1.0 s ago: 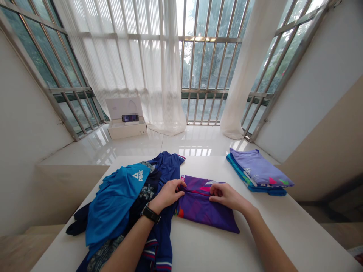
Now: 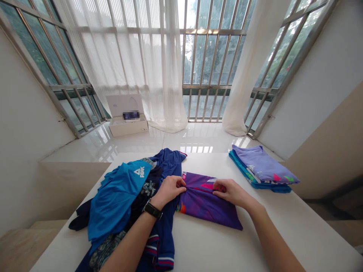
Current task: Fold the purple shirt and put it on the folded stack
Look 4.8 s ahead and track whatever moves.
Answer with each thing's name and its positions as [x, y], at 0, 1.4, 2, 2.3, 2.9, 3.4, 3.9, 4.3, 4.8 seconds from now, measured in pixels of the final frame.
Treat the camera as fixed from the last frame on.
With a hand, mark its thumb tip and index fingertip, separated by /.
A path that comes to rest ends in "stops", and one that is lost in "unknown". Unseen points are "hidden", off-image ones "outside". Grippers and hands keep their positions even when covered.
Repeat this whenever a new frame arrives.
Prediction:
purple patterned shirt: [206, 199] [209, 203] [211, 214] [209, 221] [220, 245] [209, 243] [203, 238] [249, 200] [257, 147]
left hand: [185, 189]/[185, 187] [202, 200]/[203, 185] [207, 217]/[206, 198] outside/[226, 207] [233, 261]/[234, 237] [182, 210]/[198, 203] [183, 205]/[201, 204] [194, 212]/[203, 209] [193, 217]/[201, 210]
right hand: [214, 192]/[216, 194] [208, 192]/[205, 190] [216, 207]/[216, 191] [222, 212]/[218, 196] [297, 251]/[273, 226] [251, 250]/[215, 236] [231, 240]/[220, 228] [255, 193]/[247, 182] [271, 156]/[267, 146]

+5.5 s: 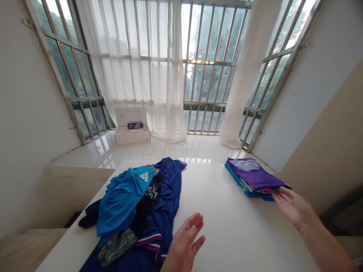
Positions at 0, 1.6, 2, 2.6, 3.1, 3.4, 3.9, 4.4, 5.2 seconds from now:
bright blue T-shirt with white print: [123, 198] [218, 197] [201, 197] [198, 198] [199, 193] [198, 192] [194, 197] [200, 197] [199, 199]
left hand: [193, 225]/[198, 214] [198, 198]/[201, 185] [206, 206]/[204, 188] [201, 193]/[203, 186] [184, 173]/[183, 173] [178, 168]/[175, 171] [183, 172]/[184, 169] [189, 194]/[188, 192] [188, 180]/[188, 185]

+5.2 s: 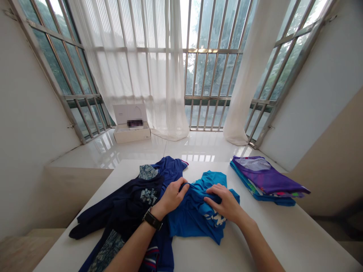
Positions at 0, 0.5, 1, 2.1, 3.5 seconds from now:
bright blue T-shirt with white print: [201, 206] [202, 208] hidden outside outside
left hand: [189, 185]/[189, 189] [185, 189]/[184, 185] [237, 259]/outside [187, 201]/[185, 194] [152, 212]/[143, 188]
right hand: [205, 198]/[206, 197] [236, 182]/[236, 171] unknown

